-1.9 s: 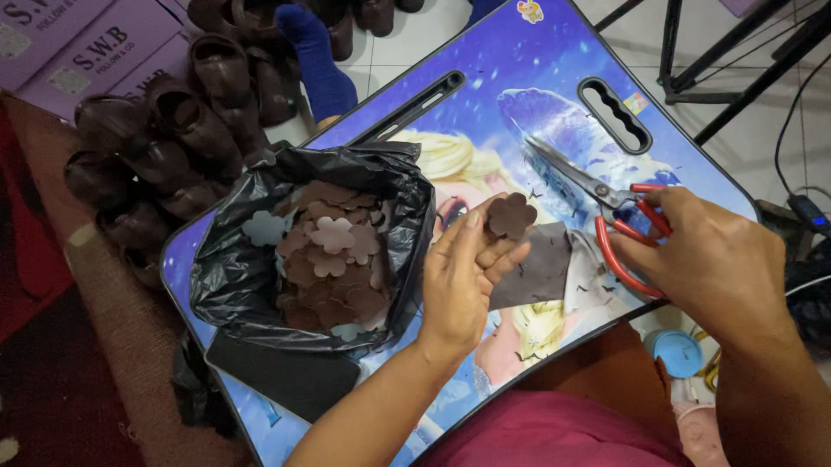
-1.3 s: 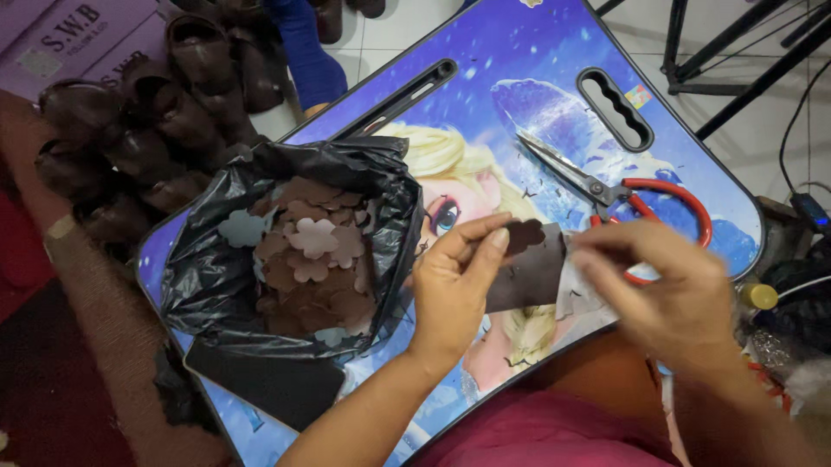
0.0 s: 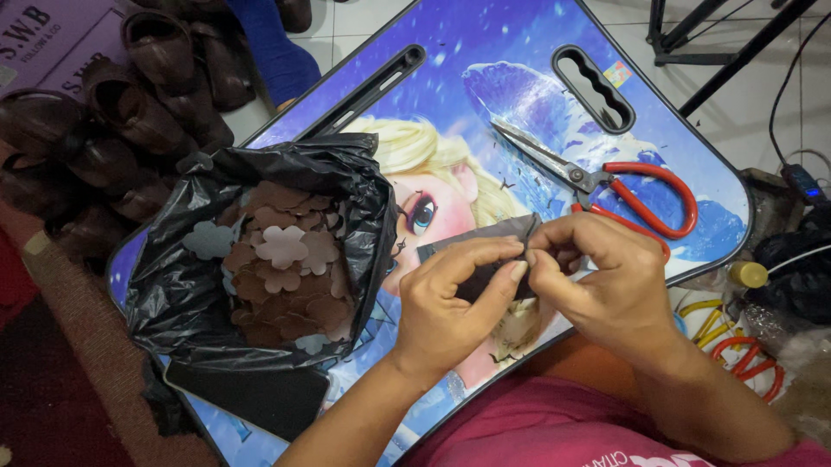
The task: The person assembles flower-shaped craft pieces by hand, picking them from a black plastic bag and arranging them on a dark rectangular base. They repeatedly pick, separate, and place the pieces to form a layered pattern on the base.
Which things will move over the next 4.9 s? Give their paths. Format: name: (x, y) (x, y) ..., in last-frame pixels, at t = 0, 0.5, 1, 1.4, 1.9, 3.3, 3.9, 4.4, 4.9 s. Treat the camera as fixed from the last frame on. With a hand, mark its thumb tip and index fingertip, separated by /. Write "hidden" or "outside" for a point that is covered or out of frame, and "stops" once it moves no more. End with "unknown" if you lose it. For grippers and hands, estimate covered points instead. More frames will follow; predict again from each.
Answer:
large black bag of flower pieces: (266, 257) (266, 257) (266, 257) (266, 257) (266, 257) (266, 257) (297, 248) (252, 111) (509, 77)
dark rectangular sheet: (478, 253) (478, 253) (478, 253) (478, 253) (478, 253) (499, 263) stops
brown flower cutout: (517, 257) (518, 263) (519, 261) (521, 261) (485, 223) hidden hidden hidden hidden
dark flower cutout: hidden hidden (531, 258) (536, 257) (596, 214) hidden hidden hidden hidden
left hand: (513, 269)/(511, 249) (511, 268)/(509, 256) (513, 266)/(513, 258) (531, 281)/(525, 259) (458, 225)/(467, 226) (295, 298)/(277, 268) (216, 280)/(206, 283) (69, 126)/outside (368, 110)/(341, 76)
right hand: (536, 253)/(538, 244) (531, 264)/(539, 255) (539, 276)/(538, 258) (544, 274)/(548, 267) (616, 230)/(619, 225) (542, 243)/(544, 235) (390, 200)/(394, 151) unknown

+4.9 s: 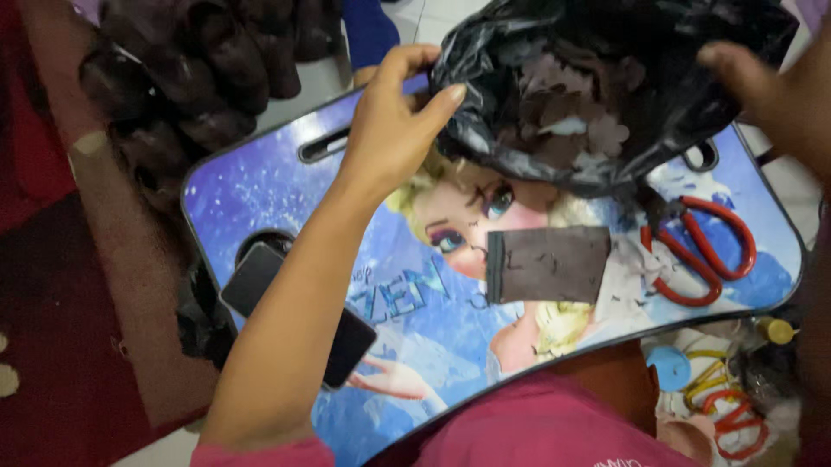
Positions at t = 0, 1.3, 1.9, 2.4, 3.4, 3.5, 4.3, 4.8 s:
large black bag of flower pieces: (604, 93) (584, 108) stops
dark rectangular sheet: (548, 265) (570, 236) (543, 248) (536, 251) (562, 252) stops
medium black plastic bag: (201, 318) (233, 294) (113, 335) hidden (355, 169) (357, 171) (344, 158) (340, 139)
left hand: (457, 92)/(437, 53) (245, 299)/(182, 301) outside (12, 237)/outside (366, 262)/(319, 208) (373, 271)/(333, 215) (346, 227)/(311, 223) (351, 200)/(306, 157)
right hand: (711, 77)/(753, 14) (582, 231)/(591, 223) (544, 245)/(551, 225) (535, 247)/(540, 225) (425, 183)/(430, 166) (437, 172)/(436, 156) (436, 285)/(435, 258) (411, 157)/(402, 105)

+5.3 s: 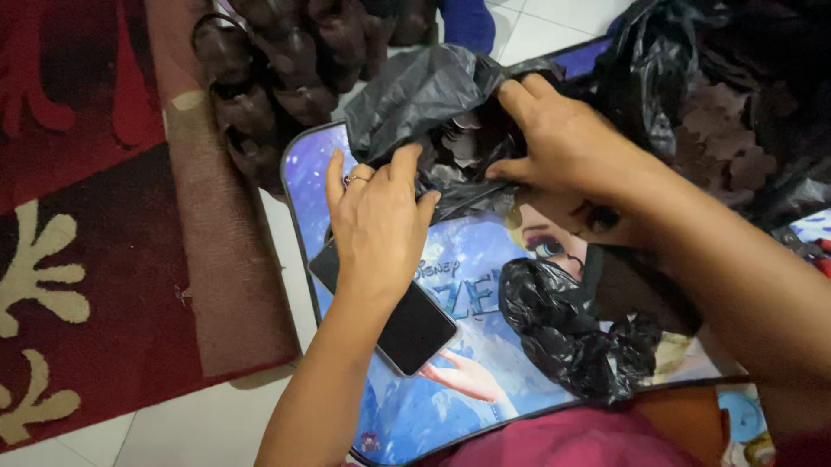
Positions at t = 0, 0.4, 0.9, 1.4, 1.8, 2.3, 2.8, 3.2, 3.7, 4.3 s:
medium black plastic bag: (441, 130) (462, 144) stops
small black plastic bag: (574, 332) (558, 327) (564, 337) (601, 284) (567, 265) (577, 273) (585, 317) (596, 290) (585, 307) (544, 315)
left hand: (435, 195)/(418, 150) (552, 311)/(515, 256) (498, 279)/(483, 286) (569, 349)/(577, 313) (531, 300)/(528, 273) (541, 316)/(532, 287) (559, 345)/(557, 331) (584, 324)/(591, 310) (612, 381)/(589, 329) (463, 331)/(468, 307)
right hand: (492, 174)/(494, 91) (586, 344)/(583, 295) (617, 369)/(618, 296) (591, 300)/(576, 304) (568, 339)/(595, 249) (566, 349)/(589, 289) (644, 297)/(644, 279) (628, 315)/(631, 302) (638, 311)/(644, 299) (690, 260)/(691, 238)

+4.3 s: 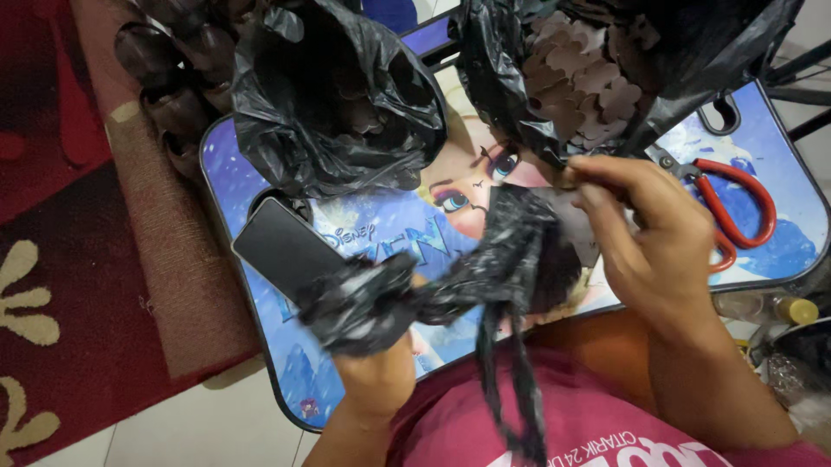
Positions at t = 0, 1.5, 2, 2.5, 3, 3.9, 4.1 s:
small black plastic bag: (480, 275) (548, 276) (518, 263) (497, 266) stops
left hand: (397, 296)/(401, 273) (490, 333)/(486, 291) (407, 257)/(438, 243) (414, 264)/(442, 240) (411, 266)/(439, 242) (393, 259)/(435, 237) (440, 270)/(438, 236)
right hand: (591, 198)/(588, 177) (621, 192)/(590, 188) (647, 188)/(622, 155) (523, 312)/(506, 236) (519, 297)/(504, 255) (567, 236)/(556, 214) (563, 250)/(576, 213)

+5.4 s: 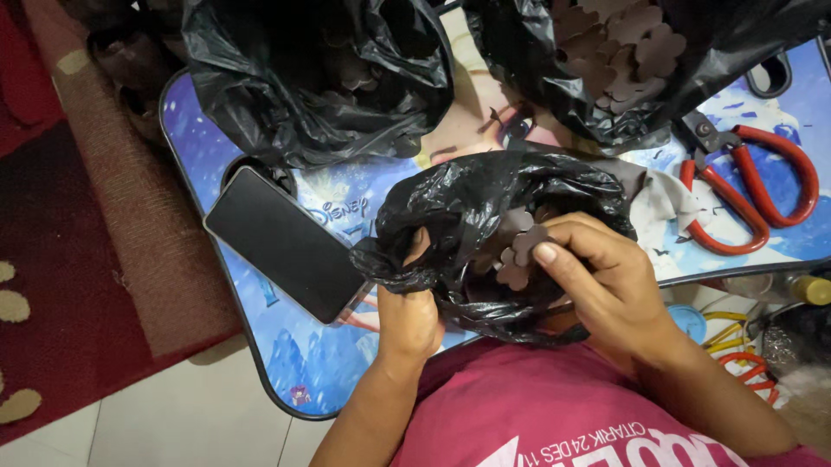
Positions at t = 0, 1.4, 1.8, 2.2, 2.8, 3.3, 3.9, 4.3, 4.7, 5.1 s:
small black plastic bag: (500, 244) (508, 239) (509, 236) (504, 248) (513, 237) (495, 233) (508, 230) (512, 228) (509, 227) (497, 232)
brown flower cutout: (531, 244) (650, 193) stops
left hand: (421, 236)/(438, 216) (462, 260)/(447, 228) (439, 241)/(453, 223) (437, 241)/(447, 219) (487, 268)/(467, 236) (464, 255)/(446, 225) (501, 258)/(473, 213) (504, 254)/(479, 209) (502, 253)/(477, 212) (470, 233)/(448, 211)
right hand: (544, 249)/(531, 257) (656, 216)/(670, 209) (486, 319)/(492, 270) (546, 268)/(531, 252) (531, 286)/(532, 259) (539, 251)/(534, 190) (530, 246)/(521, 204) (532, 241)/(519, 207) (528, 243)/(515, 204) (522, 242)/(508, 210)

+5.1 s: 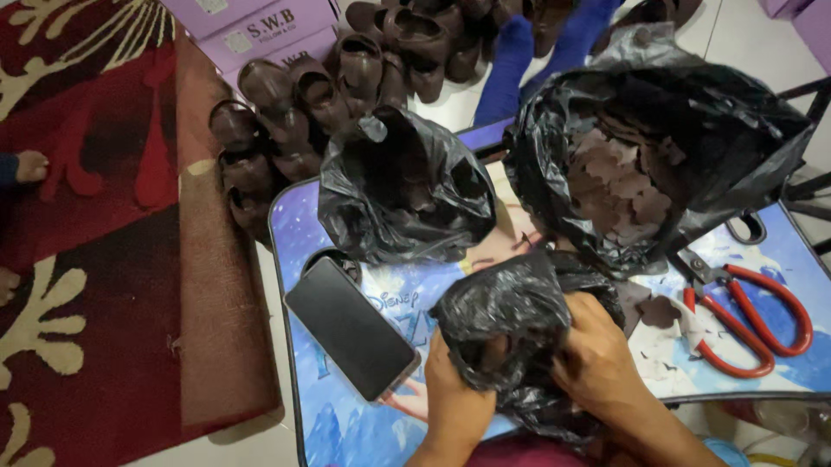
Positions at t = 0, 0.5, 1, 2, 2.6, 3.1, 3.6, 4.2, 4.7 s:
grey-backed flower cutout: hidden (580, 308) (586, 321) (615, 357) (585, 364) (529, 358) (534, 354) (544, 359) (542, 358)
left hand: (502, 334)/(482, 312) (473, 318)/(468, 313) (470, 324)/(473, 318) (555, 423)/(530, 391) (524, 362)/(515, 348) (511, 358)/(510, 325) (500, 357)/(510, 330) (515, 375)/(512, 327) (525, 376)/(512, 327)
right hand: (549, 351)/(537, 318) (574, 312)/(567, 303) (583, 328)/(570, 322) (612, 372)/(611, 372) (590, 372)/(587, 379) (548, 378)/(546, 358) (546, 372)/(557, 335) (565, 378)/(579, 361) (566, 382)/(577, 349)

